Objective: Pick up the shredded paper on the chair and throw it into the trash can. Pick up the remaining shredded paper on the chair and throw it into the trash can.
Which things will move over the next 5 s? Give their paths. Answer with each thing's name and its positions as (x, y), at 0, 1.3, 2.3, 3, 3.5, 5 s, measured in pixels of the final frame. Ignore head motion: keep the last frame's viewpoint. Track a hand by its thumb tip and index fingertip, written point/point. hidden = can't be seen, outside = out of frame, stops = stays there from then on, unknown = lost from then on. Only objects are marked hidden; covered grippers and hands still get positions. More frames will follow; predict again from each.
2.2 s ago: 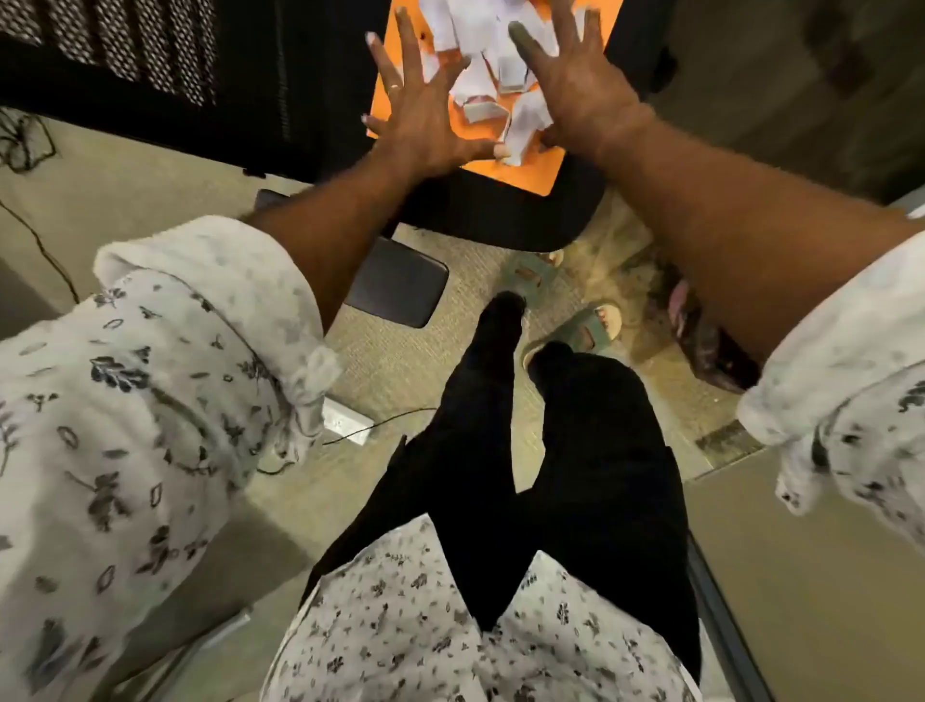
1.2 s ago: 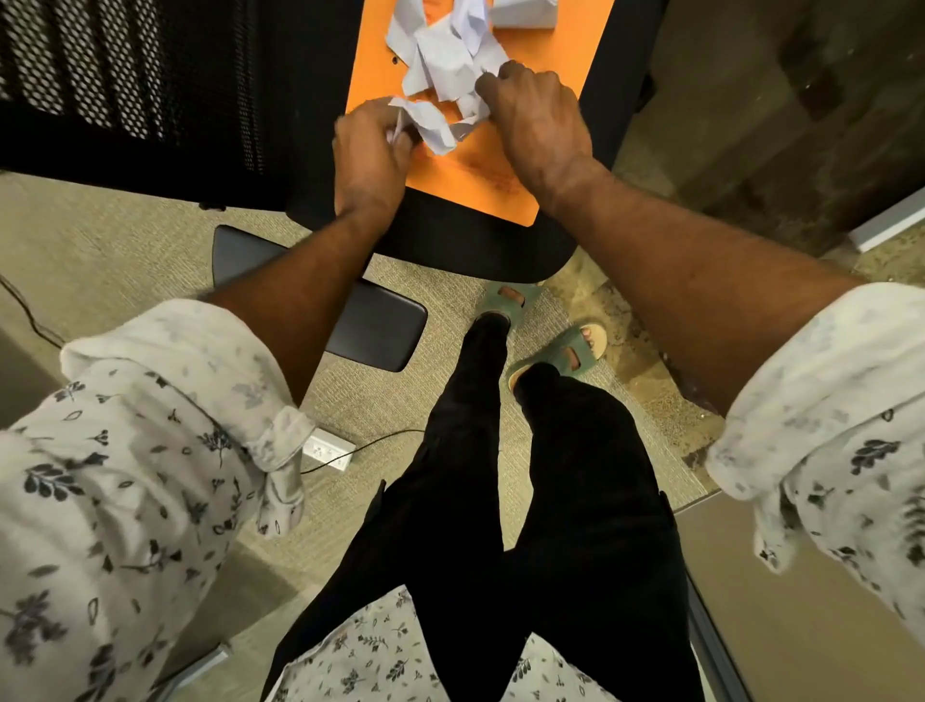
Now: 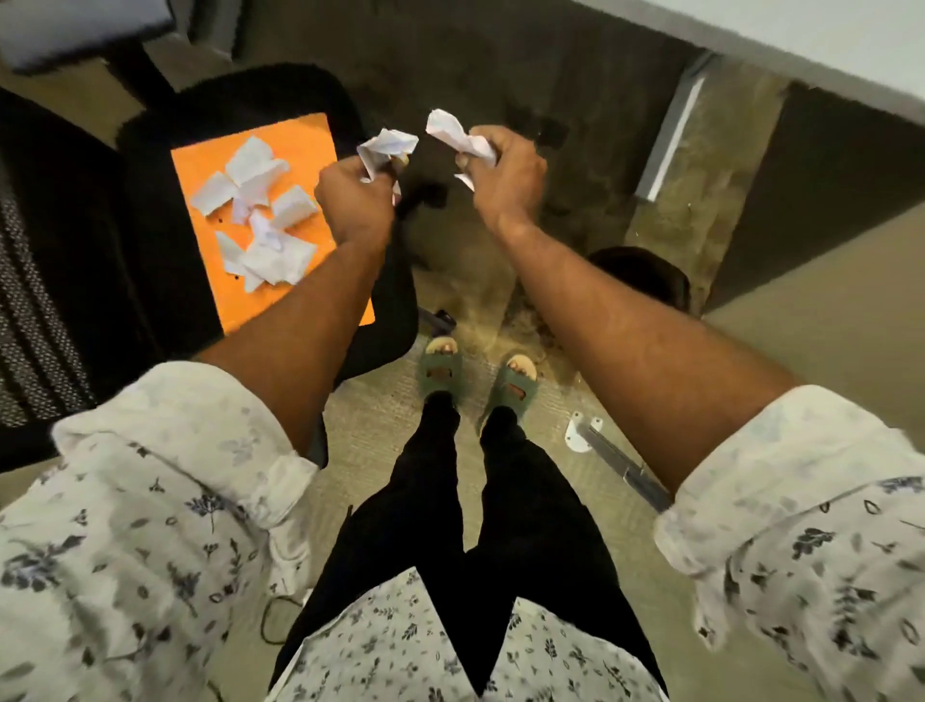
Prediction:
white paper scraps: (386, 149) (668, 292) hidden hidden hidden hidden
white paper scraps: (460, 139) (697, 308) hidden hidden hidden hidden
left hand: (393, 160)/(390, 174) (665, 316)/(639, 298) (666, 314)/(672, 269) (733, 206)/(739, 105) (462, 142)/(416, 46) (289, 282)/(229, 229)
right hand: (467, 159)/(471, 135) (684, 317)/(692, 314) (670, 332)/(698, 315) (766, 230)/(826, 192) (531, 137)/(584, 70) (299, 277)/(258, 214)

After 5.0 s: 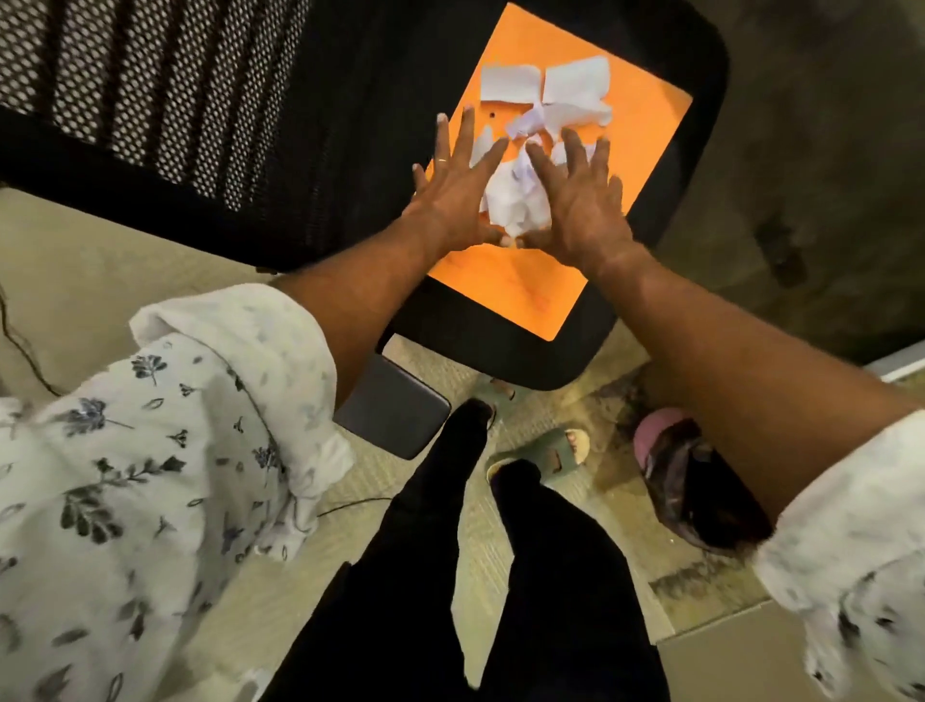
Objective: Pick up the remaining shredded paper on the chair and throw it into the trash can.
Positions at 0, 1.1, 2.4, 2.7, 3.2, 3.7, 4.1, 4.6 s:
white paper scraps: (504, 195) (478, 206) (881, 501) (836, 537) (793, 524) hidden hidden hidden
white paper scraps: (538, 191) (552, 197) (897, 563) (835, 571) (799, 544) hidden hidden hidden
left hand: (509, 238)/(498, 137) (453, 223)/(467, 209) (852, 501)/(857, 484) (809, 532)/(809, 518) (791, 532)/(795, 491) (794, 530)/(838, 505) (885, 571)/outside outside
right hand: (520, 240)/(540, 146) (544, 205)/(544, 197) (909, 564)/(902, 562) (853, 566)/(837, 566) (785, 538)/(797, 536) (779, 532)/(821, 540) (861, 580)/(918, 593) outside

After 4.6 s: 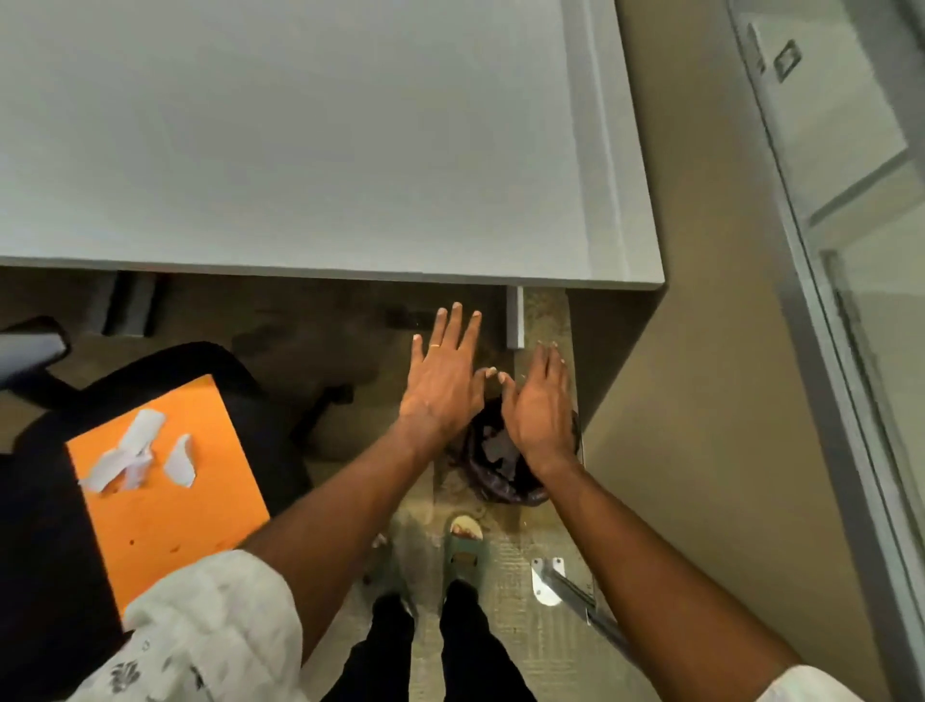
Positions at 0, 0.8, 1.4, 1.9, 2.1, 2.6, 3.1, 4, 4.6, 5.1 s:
white paper scraps: (111, 469) (111, 469) (111, 469) (158, 460) (149, 474) (141, 492) (138, 499) (95, 520) (210, 431) (462, 373)
white paper scraps: (179, 462) (179, 462) (179, 462) (178, 466) (174, 465) (144, 470) (171, 560) (205, 468) (307, 379) (522, 379)
left hand: (485, 367)/(472, 310) (140, 434)/(80, 390) (117, 501)/(59, 476) (155, 471)/(136, 463) (143, 491)/(129, 487) (130, 519)/(111, 513) (129, 519)/(105, 508) (96, 533)/(69, 534) (215, 446)/(187, 441) (473, 386)/(457, 363)
right hand: (507, 373)/(543, 343) (179, 396)/(202, 336) (151, 502)/(135, 441) (176, 478)/(166, 458) (174, 453)/(171, 448) (145, 457)/(143, 453) (170, 554)/(157, 542) (195, 472)/(211, 458) (301, 381)/(313, 371) (521, 377)/(533, 376)

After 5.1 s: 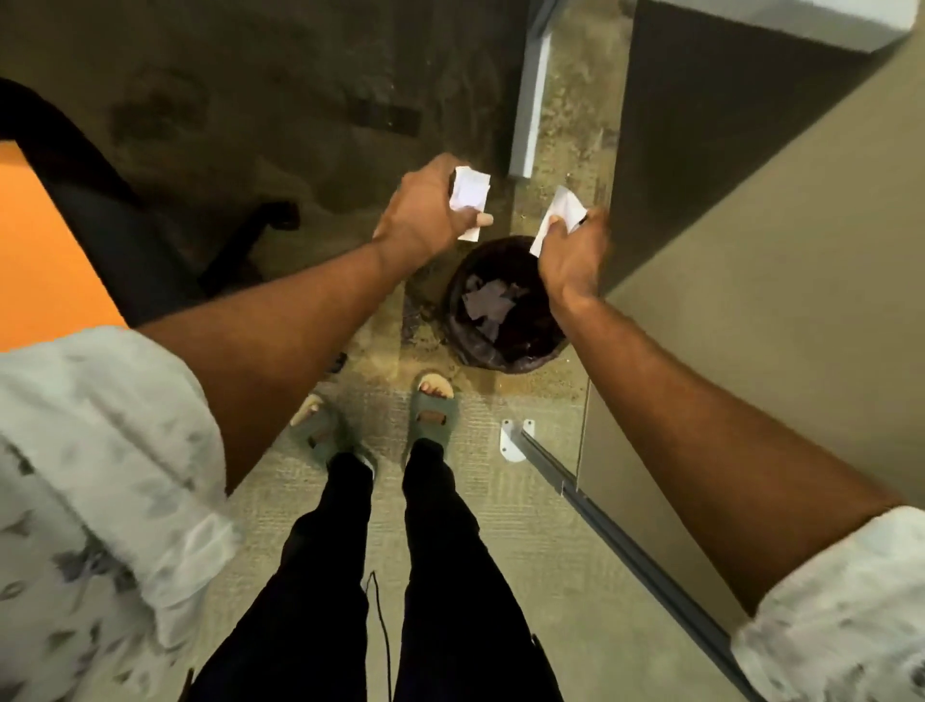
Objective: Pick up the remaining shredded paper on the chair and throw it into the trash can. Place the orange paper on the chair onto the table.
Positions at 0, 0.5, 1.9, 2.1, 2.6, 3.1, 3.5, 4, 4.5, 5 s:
white paper scraps: (468, 195) (539, 270) hidden hidden hidden hidden hidden hidden hidden hidden
white paper scraps: (558, 217) (550, 298) hidden hidden hidden hidden hidden hidden hidden hidden
orange paper folder: (43, 253) (43, 253) (43, 253) (43, 253) (43, 253) (43, 253) (33, 309) outside outside outside
left hand: (489, 218)/(464, 175) (535, 286)/(521, 257) (476, 104)/(427, 18) outside outside outside outside outside outside outside
right hand: (561, 211)/(577, 213) (551, 284)/(548, 290) (545, 120)/(609, 99) (426, 8)/outside outside outside (13, 380)/(79, 307) (12, 318)/(94, 288) outside outside

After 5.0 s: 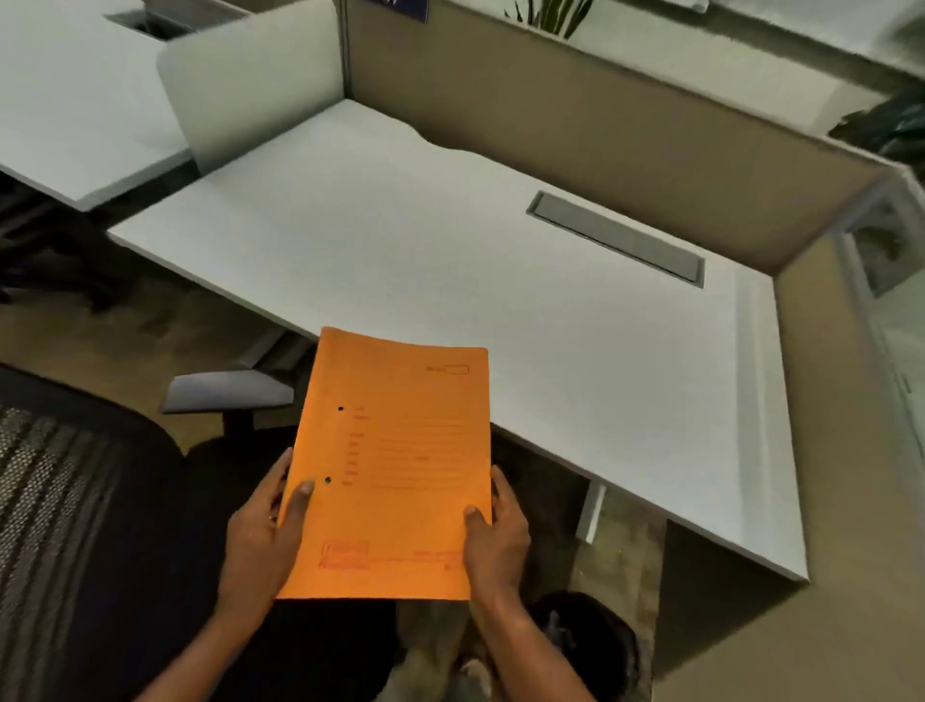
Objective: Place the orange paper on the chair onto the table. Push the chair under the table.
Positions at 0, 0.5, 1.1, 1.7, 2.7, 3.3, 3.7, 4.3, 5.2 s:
orange paper folder: (393, 466) (488, 331) (489, 259) (474, 227) (493, 192) stops
left hand: (310, 485)/(290, 447) (440, 327)/(412, 294) (449, 256)/(424, 231) (444, 241)/(433, 215) (468, 205)/(459, 185) (476, 198)/(464, 183) (484, 183)/(475, 167) (524, 148)/(512, 113) (485, 255)/(463, 201)
right hand: (477, 510)/(499, 466) (583, 371)/(577, 344) (559, 288)/(558, 267) (505, 245)/(520, 229) (480, 213)/(497, 202) (481, 212)/(498, 202) unknown

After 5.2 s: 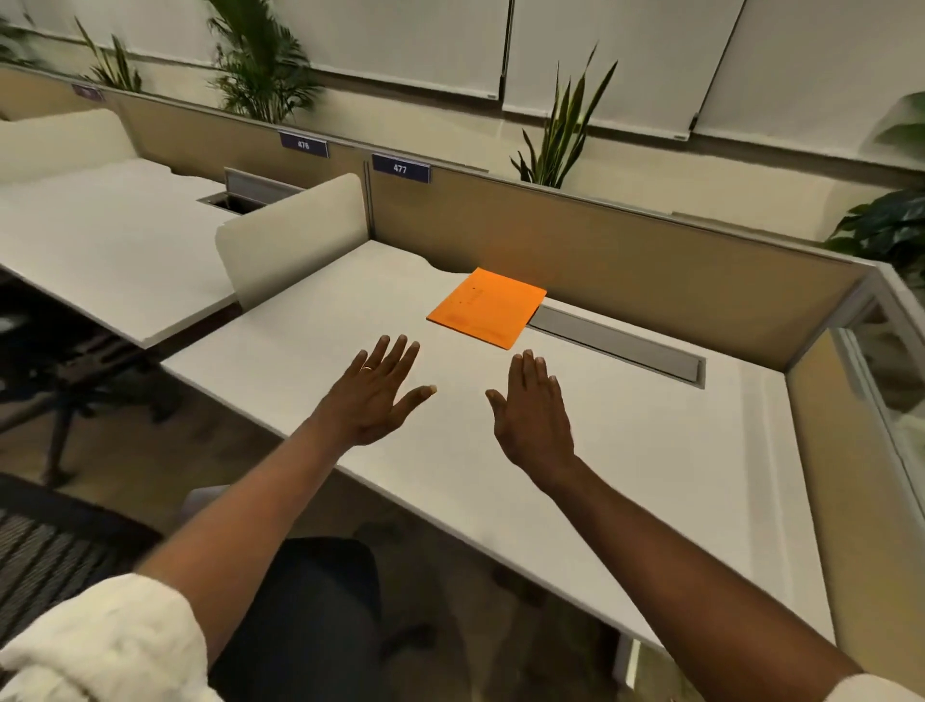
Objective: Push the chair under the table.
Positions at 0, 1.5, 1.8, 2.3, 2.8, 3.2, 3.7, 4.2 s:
black mesh office chair: (238, 622) (238, 622) (238, 622) outside outside outside outside outside
left hand: (425, 389)/(411, 341) outside outside outside outside outside outside outside/(14, 642)
right hand: (497, 389)/(524, 355) outside outside outside outside outside outside outside

